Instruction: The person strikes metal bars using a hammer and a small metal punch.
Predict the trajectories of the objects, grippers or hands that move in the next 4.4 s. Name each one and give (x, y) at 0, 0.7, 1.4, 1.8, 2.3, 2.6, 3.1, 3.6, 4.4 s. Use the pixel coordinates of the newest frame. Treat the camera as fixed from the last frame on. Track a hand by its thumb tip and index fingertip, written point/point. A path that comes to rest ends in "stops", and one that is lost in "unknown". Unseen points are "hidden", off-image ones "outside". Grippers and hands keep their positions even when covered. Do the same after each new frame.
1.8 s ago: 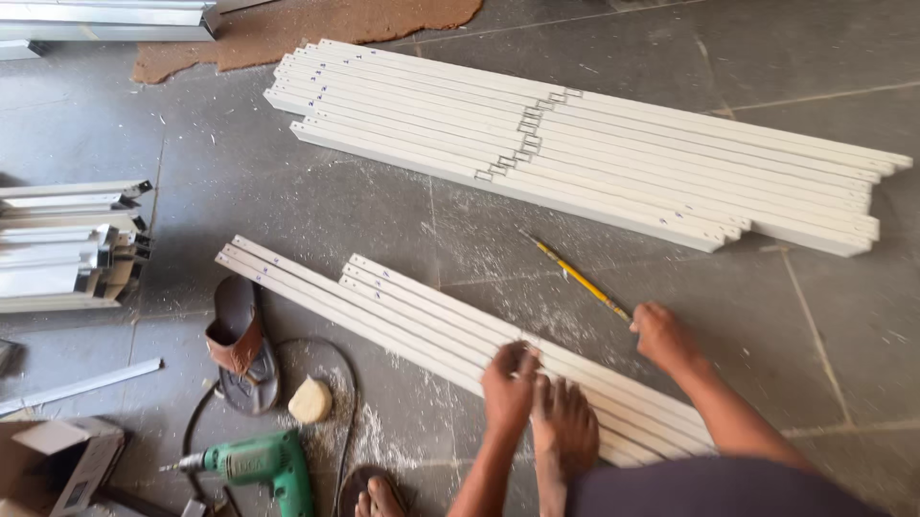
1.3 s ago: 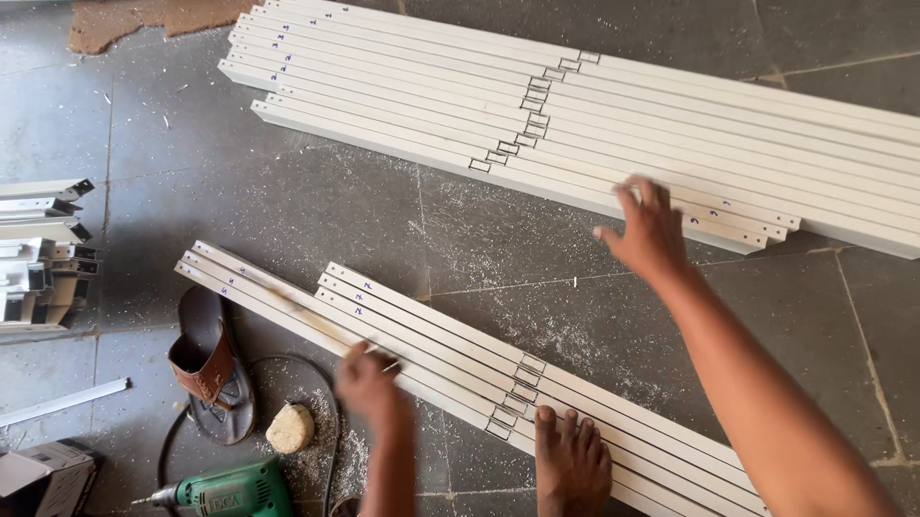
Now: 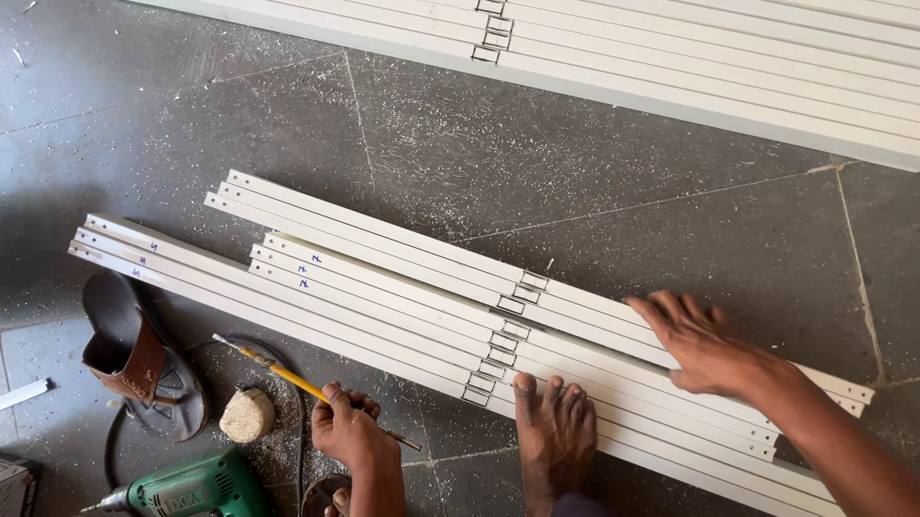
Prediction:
bundle of three white bars marked 2: (517, 14) (517, 14) (514, 65) (574, 186) (575, 248) (570, 257) stops
bundle of three white bars marked 3: (529, 5) (529, 5) (529, 5) (529, 5) (529, 5) (529, 5) (529, 5) (545, 77) (594, 225)
right hand: (692, 373)/(636, 304) (639, 191)/(643, 153) (647, 148)/(662, 77) (709, 291)/(707, 231) (752, 349)/(707, 273) (701, 211)/(696, 170) (666, 112)/(691, 19) (707, 190)/(716, 126) (784, 328)/(761, 260)

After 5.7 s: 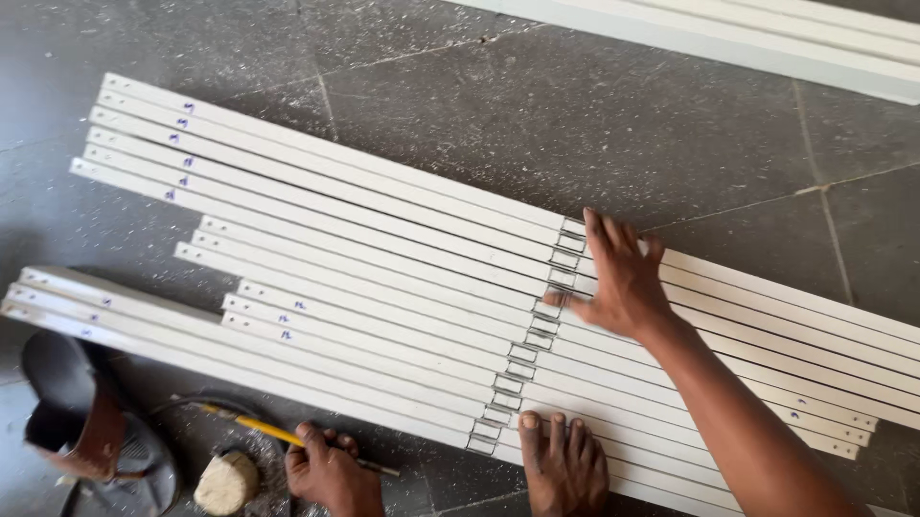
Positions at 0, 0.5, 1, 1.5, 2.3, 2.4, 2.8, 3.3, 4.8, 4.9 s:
yellow metal punch: (295, 439) (287, 438) (287, 434) (289, 432) (306, 428) (315, 426) (350, 429) (323, 454) (369, 422) (365, 427)
bundle of three white bars marked 1: (618, 17) (618, 17) (521, 12) (607, 194) (607, 194) (606, 189) (566, 236) (559, 322) (519, 301) (508, 303)
white bar marked 5 with a side slot: (480, 445) (480, 445) (480, 445) (480, 445) (480, 445) (480, 445) (437, 443) outside (453, 485) (451, 482)
left hand: (298, 423)/(315, 436) (290, 423)/(310, 426) (290, 419)/(308, 428) (293, 418)/(311, 423) (309, 409)/(327, 420) (318, 401)/(333, 415) (382, 396)/(375, 409) (360, 427)/(350, 438) (399, 404)/(390, 429) (397, 404)/(392, 428)
right hand: (541, 305)/(589, 211) (612, 73)/outside (651, 101)/(668, 24) (749, 268)/(715, 208) (691, 236)/(694, 208) (672, 259)/(693, 195) (559, 252)/(594, 159) (493, 225)/(523, 124) (492, 248)/(505, 151) (489, 247)/(501, 148)

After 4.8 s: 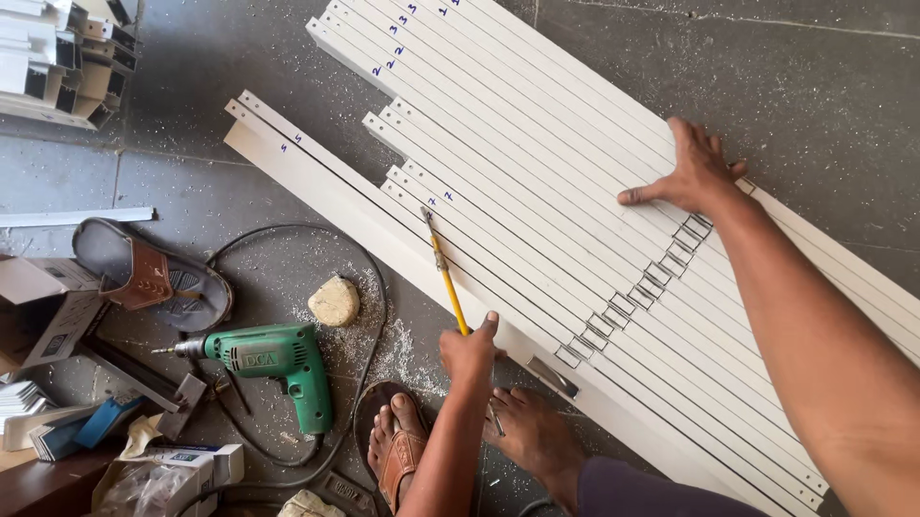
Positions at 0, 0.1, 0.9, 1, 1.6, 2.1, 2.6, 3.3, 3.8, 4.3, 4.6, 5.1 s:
yellow metal punch: (460, 319) (454, 322) (454, 324) (450, 328) (446, 341) (425, 322) (157, 333) (524, 327) (572, 347) (589, 428) (564, 415) (563, 434)
hammer with wooden handle: hidden hidden hidden hidden hidden hidden hidden hidden hidden outside (907, 469) (901, 434)
bundle of three white bars marked 1: (737, 205) (730, 203) (696, 210) (699, 209) (700, 226) (795, 479) stops
white bar marked 5 with a side slot: (553, 376) (551, 374) (541, 381) (543, 382) (552, 401) outside stops
left hand: (492, 312)/(474, 332) (489, 312)/(475, 333) (488, 324)/(473, 334) (485, 322)/(469, 330) (492, 339)/(470, 351) (439, 311)/(426, 325) (152, 321)/(193, 318) (543, 323)/(531, 360) (588, 358)/(548, 303) (571, 436)/(594, 428) (600, 435)/(584, 430) (608, 435)/(602, 439)
right hand: (623, 207)/(670, 121) (622, 205)/(668, 116) (620, 204)/(664, 116) (620, 201)/(664, 113) (608, 226)/(649, 136) (592, 243)/(644, 155) (590, 455)/(618, 392) (618, 492)/(652, 449) (654, 498)/(685, 459) outside outside outside

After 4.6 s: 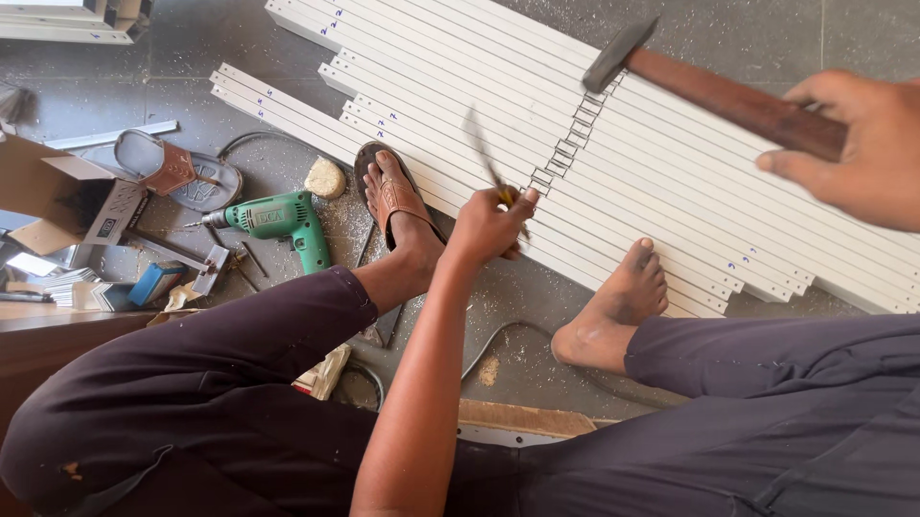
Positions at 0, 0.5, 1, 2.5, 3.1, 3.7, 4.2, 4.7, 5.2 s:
yellow metal punch: (502, 190) (479, 145) (489, 147) (504, 179) (511, 190) (490, 178) (501, 176) (484, 181) (500, 184)
hammer with wooden handle: (726, 98) (727, 90) (718, 101) (691, 93) (654, 182) (666, 147) (653, 120) (643, 140) (630, 154)
left hand: (530, 193)/(523, 209) (503, 116)/(516, 160) (498, 111)/(507, 171) (525, 144)/(522, 203) (524, 169)/(526, 198) (506, 144)/(506, 198) (521, 144)/(511, 198) (500, 147)/(500, 198) (523, 152)/(516, 197)
right hand: (764, 162)/(781, 110) (781, 144)/(793, 93) (770, 150)/(778, 98) (754, 154)/(742, 150) (693, 214)/(699, 161) (695, 196)/(693, 156) (702, 174)/(718, 166) (673, 189)/(720, 186) (666, 199)/(711, 196)

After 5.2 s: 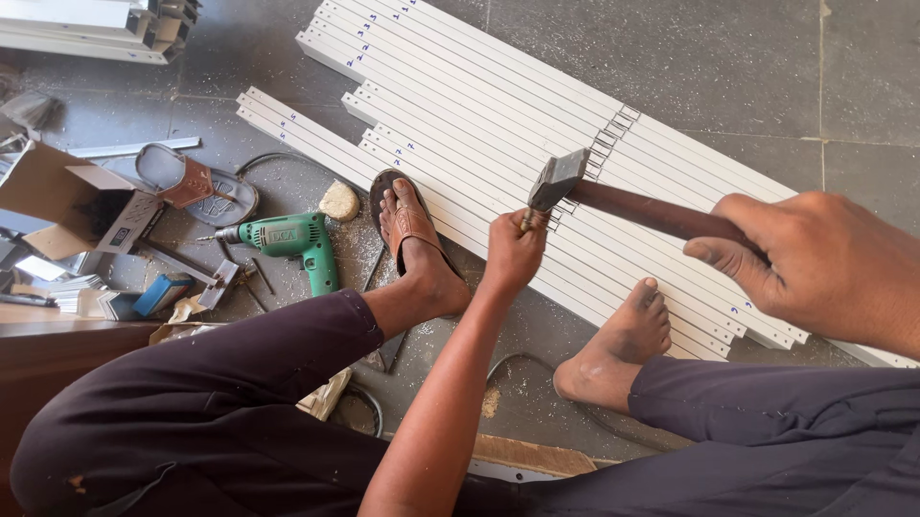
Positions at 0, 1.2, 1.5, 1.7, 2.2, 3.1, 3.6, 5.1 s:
hammer with wooden handle: (654, 214) (655, 211) (662, 201) (685, 199) (677, 206) (673, 225) (687, 203) (666, 228)
left hand: (547, 201)/(537, 242) (548, 203)/(531, 244) (544, 205)/(531, 242) (533, 206)/(518, 249) (546, 204)/(526, 240) (526, 202)/(517, 244) (542, 190)/(526, 236) (553, 197)/(538, 236)
right hand: (689, 260)/(733, 260) (699, 264)/(743, 255) (692, 239)/(725, 230) (719, 254)/(766, 255) (672, 261)/(712, 229) (715, 274)/(767, 270) (725, 256)/(770, 252) (703, 279)/(743, 263)

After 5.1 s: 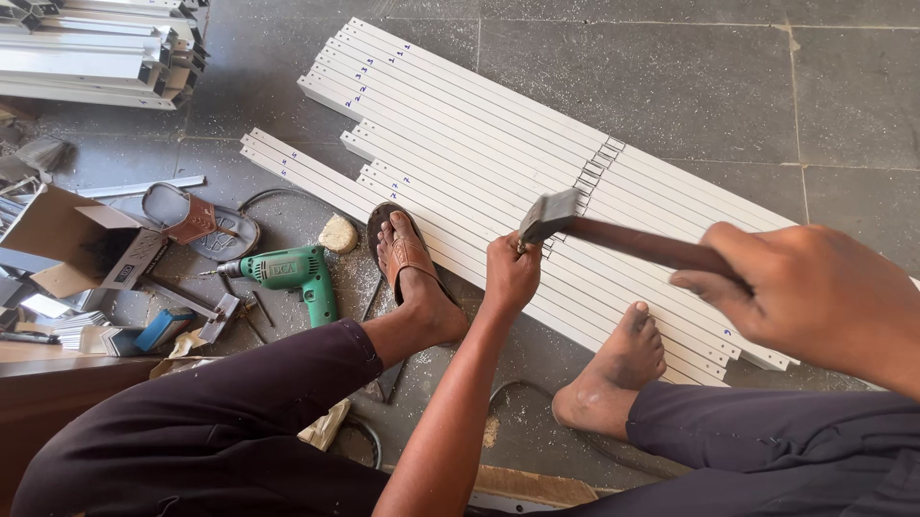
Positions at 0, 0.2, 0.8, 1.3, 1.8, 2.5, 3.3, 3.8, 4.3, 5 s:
yellow metal punch: (519, 251) (525, 252) (507, 248) (528, 249) (546, 258) (528, 243) (541, 236) (525, 241) (517, 215) (538, 218)
hammer with wooden handle: (647, 248) (752, 180) (680, 213) (653, 237) (670, 246) (674, 232) (678, 214) (684, 216) (690, 193) (737, 170)
left hand: (542, 223)/(530, 261) (548, 224)/(531, 262) (530, 212)/(516, 256) (552, 229)/(536, 262) (566, 239)/(559, 264) (555, 222)/(539, 259) (561, 215)/(554, 248) (540, 215)/(546, 241) (534, 189)/(543, 218) (559, 196)/(559, 221)
right hand: (683, 295)/(719, 280) (682, 280)/(713, 257) (703, 263)/(762, 270) (687, 286)/(734, 276) (706, 288)/(723, 281) (708, 287)/(754, 274) (712, 273)/(753, 270) (730, 267)/(782, 270) (723, 248)/(771, 257) (728, 232)/(757, 221)

